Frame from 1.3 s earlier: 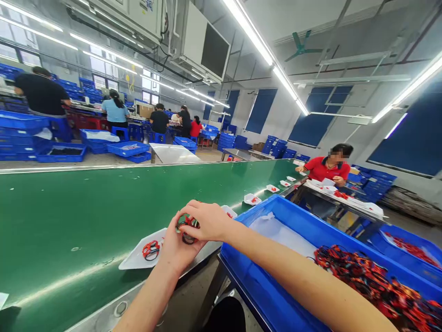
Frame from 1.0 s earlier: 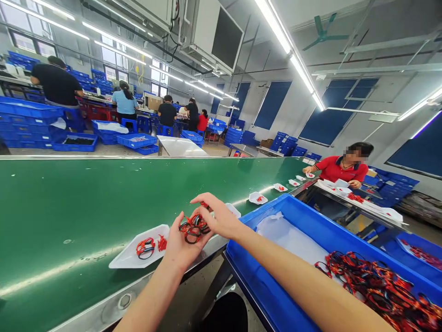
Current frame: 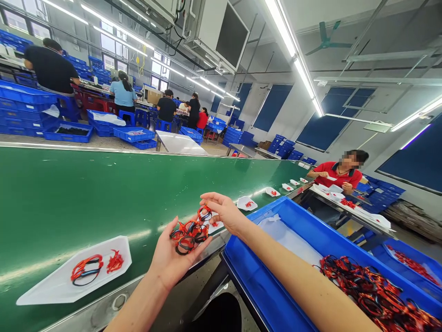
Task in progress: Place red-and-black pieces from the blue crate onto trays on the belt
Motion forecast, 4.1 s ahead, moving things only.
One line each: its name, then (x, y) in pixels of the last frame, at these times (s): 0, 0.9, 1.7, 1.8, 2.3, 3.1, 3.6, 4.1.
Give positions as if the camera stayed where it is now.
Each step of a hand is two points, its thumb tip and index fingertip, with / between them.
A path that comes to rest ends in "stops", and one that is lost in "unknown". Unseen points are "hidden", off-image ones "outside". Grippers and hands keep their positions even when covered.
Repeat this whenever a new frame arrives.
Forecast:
bunch of red-and-black pieces: (189, 236) (172, 253) (172, 252) (171, 252) (170, 250) (161, 255) stops
red-and-black piece: (204, 214) hidden hidden hidden (134, 252) stops
red-and-black piece: hidden hidden (208, 206) (208, 206) (217, 215) hidden hidden hidden
left hand: (182, 219)/(191, 220) (167, 231)/(175, 233) (168, 230)/(182, 227) (167, 231)/(181, 227) (164, 230)/(178, 226) stops
right hand: (204, 204)/(201, 199) (182, 242)/(172, 236) (203, 205)/(195, 201) (202, 203)/(195, 200) (211, 208)/(207, 205) (189, 220)/(192, 229) (191, 216)/(193, 227) (190, 221)/(196, 229)

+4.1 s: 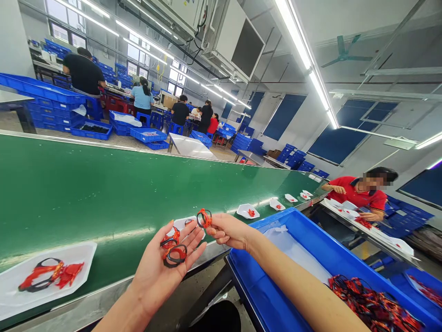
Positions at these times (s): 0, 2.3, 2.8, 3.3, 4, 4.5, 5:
red-and-black piece: hidden hidden hidden (301, 242) (322, 225) (331, 234) (326, 230)
right hand: (202, 219)/(206, 228) (263, 195)/(264, 197) unknown

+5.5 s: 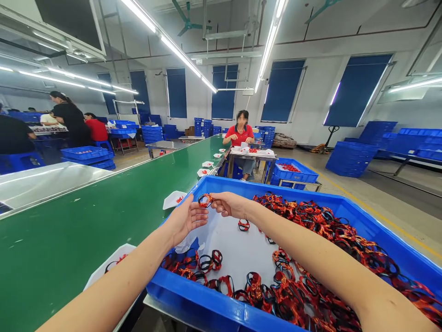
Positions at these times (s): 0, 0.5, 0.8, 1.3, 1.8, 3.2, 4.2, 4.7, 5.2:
red-and-black piece: (205, 200) (180, 198) (172, 204) (156, 217) (138, 231) hidden hidden hidden hidden
red-and-black piece: hidden hidden (211, 261) (204, 215) (196, 217) (90, 283) (90, 283) hidden hidden
red-and-black piece: hidden hidden hidden hidden hidden (193, 208) (195, 208) (158, 194) (156, 222)
red-and-black piece: hidden hidden hidden hidden hidden hidden hidden (201, 262) (195, 236)
left hand: (195, 196)/(205, 206) (181, 189)/(182, 195) (161, 205)/(155, 211) (202, 216)/(204, 206) (205, 223)/(206, 210) (197, 213)/(194, 203) (196, 207)/(202, 209) (166, 199)/(162, 194) (166, 206)/(164, 203)
right hand: (209, 195)/(207, 202) (205, 216)/(203, 217) (217, 294)/(213, 268) (206, 229)/(206, 231) (199, 218)/(200, 225) (201, 193)/(197, 210) (197, 194)/(206, 210) (200, 256)/(200, 251) (198, 236)/(203, 241)

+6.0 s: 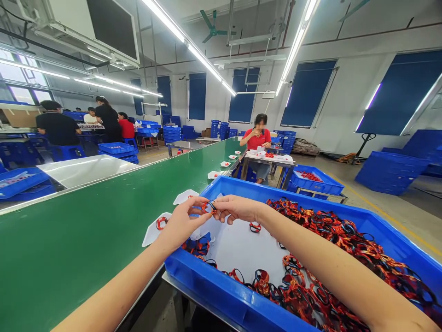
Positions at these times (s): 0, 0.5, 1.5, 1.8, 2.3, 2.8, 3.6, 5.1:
red-and-black piece: (209, 207) (207, 210) (157, 221) (157, 221) (157, 221) (157, 221) (157, 221) hidden
red-and-black piece: hidden hidden (208, 242) (211, 206) (208, 207) (209, 206) (199, 202) outside
left hand: (211, 213)/(210, 202) (210, 213)/(208, 208) (171, 212)/(170, 205) (202, 197)/(206, 195) (212, 218)/(211, 199) (210, 211)/(212, 199) (196, 196)/(203, 200) (179, 197)/(181, 190)
right hand: (211, 206)/(213, 214) (214, 213)/(211, 214) (209, 249)/(212, 247) (214, 203)/(208, 209) (211, 201)/(205, 211) (210, 197)/(206, 210) (201, 225)/(200, 227) (198, 268)/(186, 255)

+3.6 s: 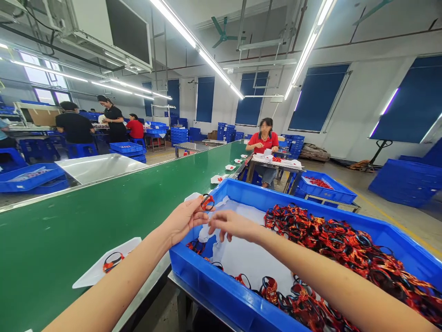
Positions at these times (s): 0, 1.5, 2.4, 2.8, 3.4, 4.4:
red-and-black piece: (207, 203) outside hidden hidden hidden hidden
red-and-black piece: hidden (175, 193) (129, 248) stops
red-and-black piece: hidden hidden (212, 219) (208, 218) (203, 215) (205, 212)
left hand: (205, 196)/(211, 201) (188, 197)/(190, 190) (213, 214)/(215, 213) (212, 214)/(213, 214) (213, 211)/(214, 213) (211, 209)/(212, 213)
right hand: (208, 225)/(208, 228) (204, 269)/(192, 255) (221, 233)/(210, 220) (221, 226)/(210, 218) (215, 209)/(214, 217) (211, 200)/(210, 215)

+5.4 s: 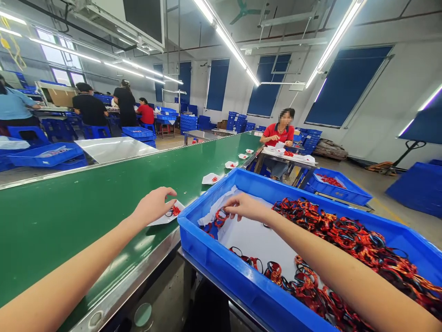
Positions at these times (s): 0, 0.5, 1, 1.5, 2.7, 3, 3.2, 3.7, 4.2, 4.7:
red-and-black piece: (221, 217) (217, 203) (216, 194) (213, 187) (202, 184) (200, 183) (182, 179) (163, 202) (143, 227) (143, 227)
red-and-black piece: hidden hidden hidden (218, 224) (220, 206) (218, 206) (218, 204) (216, 204) (215, 203) (209, 199)
left hand: (179, 201)/(179, 199) (224, 210)/(224, 195) (220, 203)/(220, 191) (211, 189)/(215, 184) (198, 178)/(205, 186) (195, 177)/(203, 185) (186, 177)/(188, 182) (200, 198)/(200, 193) (210, 204)/(210, 204) (212, 201)/(213, 202)
right hand: (225, 212)/(222, 214) (222, 202)/(219, 203) (224, 190)/(221, 198) (222, 231)/(218, 225) (222, 205)/(216, 208) (221, 206)/(214, 209) (220, 204)/(215, 207) (218, 202)/(211, 205) (219, 197)/(213, 207) (221, 190)/(211, 206)

